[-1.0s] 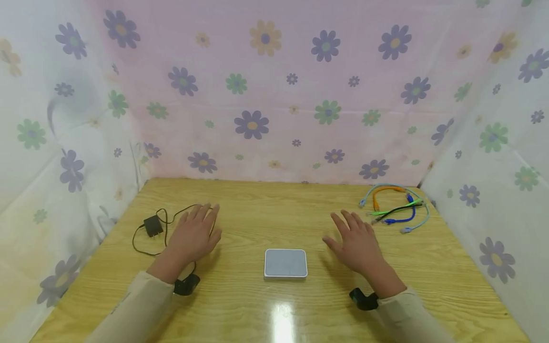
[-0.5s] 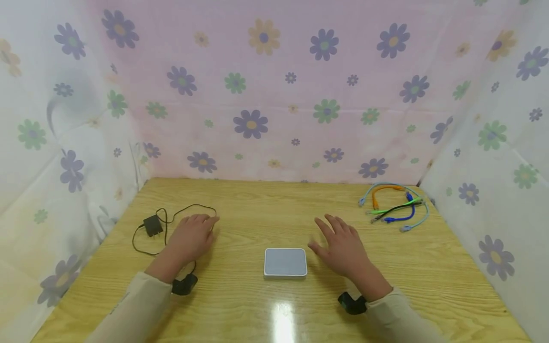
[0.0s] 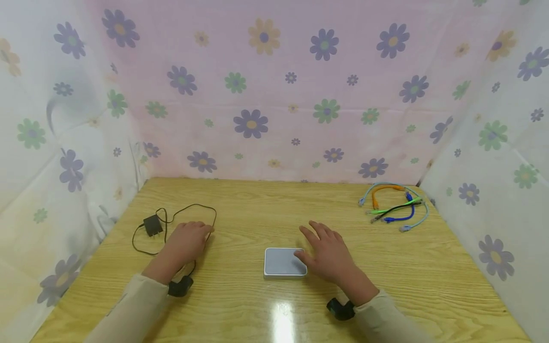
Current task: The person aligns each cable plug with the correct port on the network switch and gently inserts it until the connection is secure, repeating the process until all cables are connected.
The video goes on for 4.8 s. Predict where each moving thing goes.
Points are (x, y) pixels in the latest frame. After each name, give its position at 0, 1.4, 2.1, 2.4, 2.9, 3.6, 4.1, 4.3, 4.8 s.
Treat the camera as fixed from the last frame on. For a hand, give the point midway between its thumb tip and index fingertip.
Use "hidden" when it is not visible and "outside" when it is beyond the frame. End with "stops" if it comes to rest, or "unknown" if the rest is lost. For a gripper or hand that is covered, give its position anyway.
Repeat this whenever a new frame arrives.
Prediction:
left hand: (205, 234) (205, 249) (220, 247) (226, 247) (235, 248) (242, 253) (247, 257) stops
right hand: (293, 240) (276, 262) (277, 261) stops

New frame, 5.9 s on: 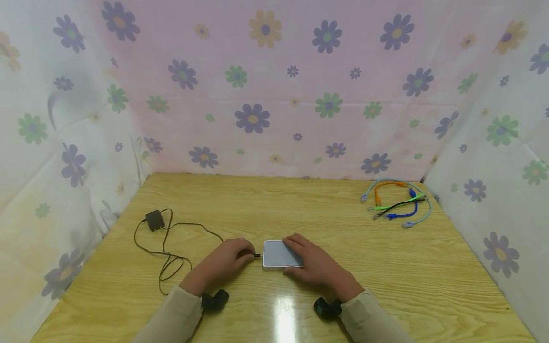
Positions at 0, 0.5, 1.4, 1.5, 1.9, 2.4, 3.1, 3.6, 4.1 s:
black power adapter with cord: (167, 231) (168, 232) (167, 230) (167, 231) (166, 230) (167, 230) (169, 229) (169, 234) (195, 238)
left hand: (249, 257) (251, 258) (253, 257) (253, 257) (253, 257) (254, 257) (255, 257) (257, 254) (266, 256)

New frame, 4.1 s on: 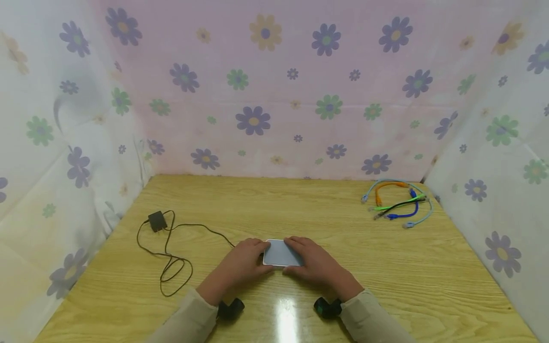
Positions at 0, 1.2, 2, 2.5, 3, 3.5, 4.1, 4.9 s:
small white network switch: (282, 253) (285, 250) (281, 249) (276, 248) (273, 246) (268, 244) (262, 241) (254, 238)
left hand: (266, 256) (265, 245) (279, 249) (278, 249) (276, 247) (269, 244) (264, 241) (254, 239)
right hand: (278, 254) (288, 245) (282, 246) (276, 242) (276, 240) (291, 236) (313, 226) (348, 217)

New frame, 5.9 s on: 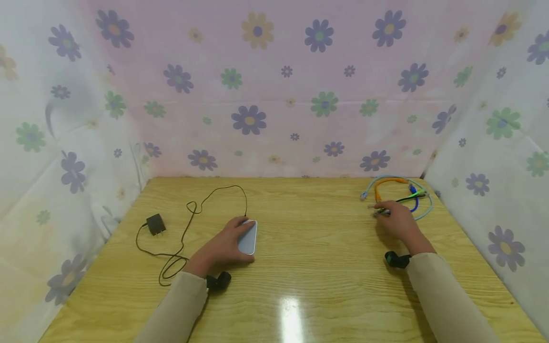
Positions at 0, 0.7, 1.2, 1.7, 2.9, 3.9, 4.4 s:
short black ethernet cable: (401, 200) (402, 199) (403, 199) (408, 204) (396, 229) (365, 239) (350, 242)
right hand: (370, 211) (370, 213) (371, 214) (377, 211) (354, 220) (325, 230) (311, 235)

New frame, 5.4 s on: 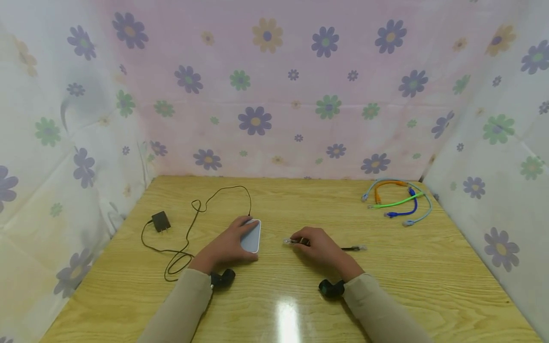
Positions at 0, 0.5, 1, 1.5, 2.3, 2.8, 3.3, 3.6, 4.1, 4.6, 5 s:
short black ethernet cable: (326, 247) (315, 247) (306, 247) (301, 247) stops
right hand: (286, 243) (276, 245) (267, 246) (262, 247) (259, 248) (258, 249) (256, 249) (257, 248) (261, 248) (276, 250) (282, 251)

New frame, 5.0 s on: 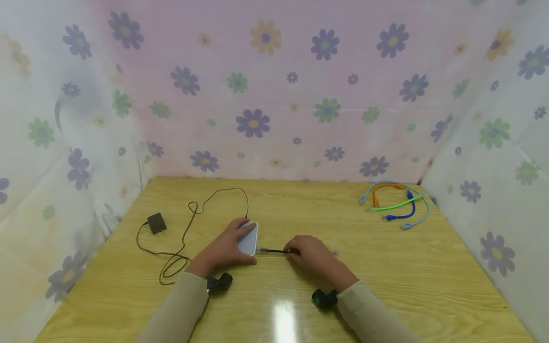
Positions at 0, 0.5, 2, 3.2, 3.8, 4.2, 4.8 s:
right hand: (279, 254) (288, 253) (334, 225) (352, 213) (359, 210) stops

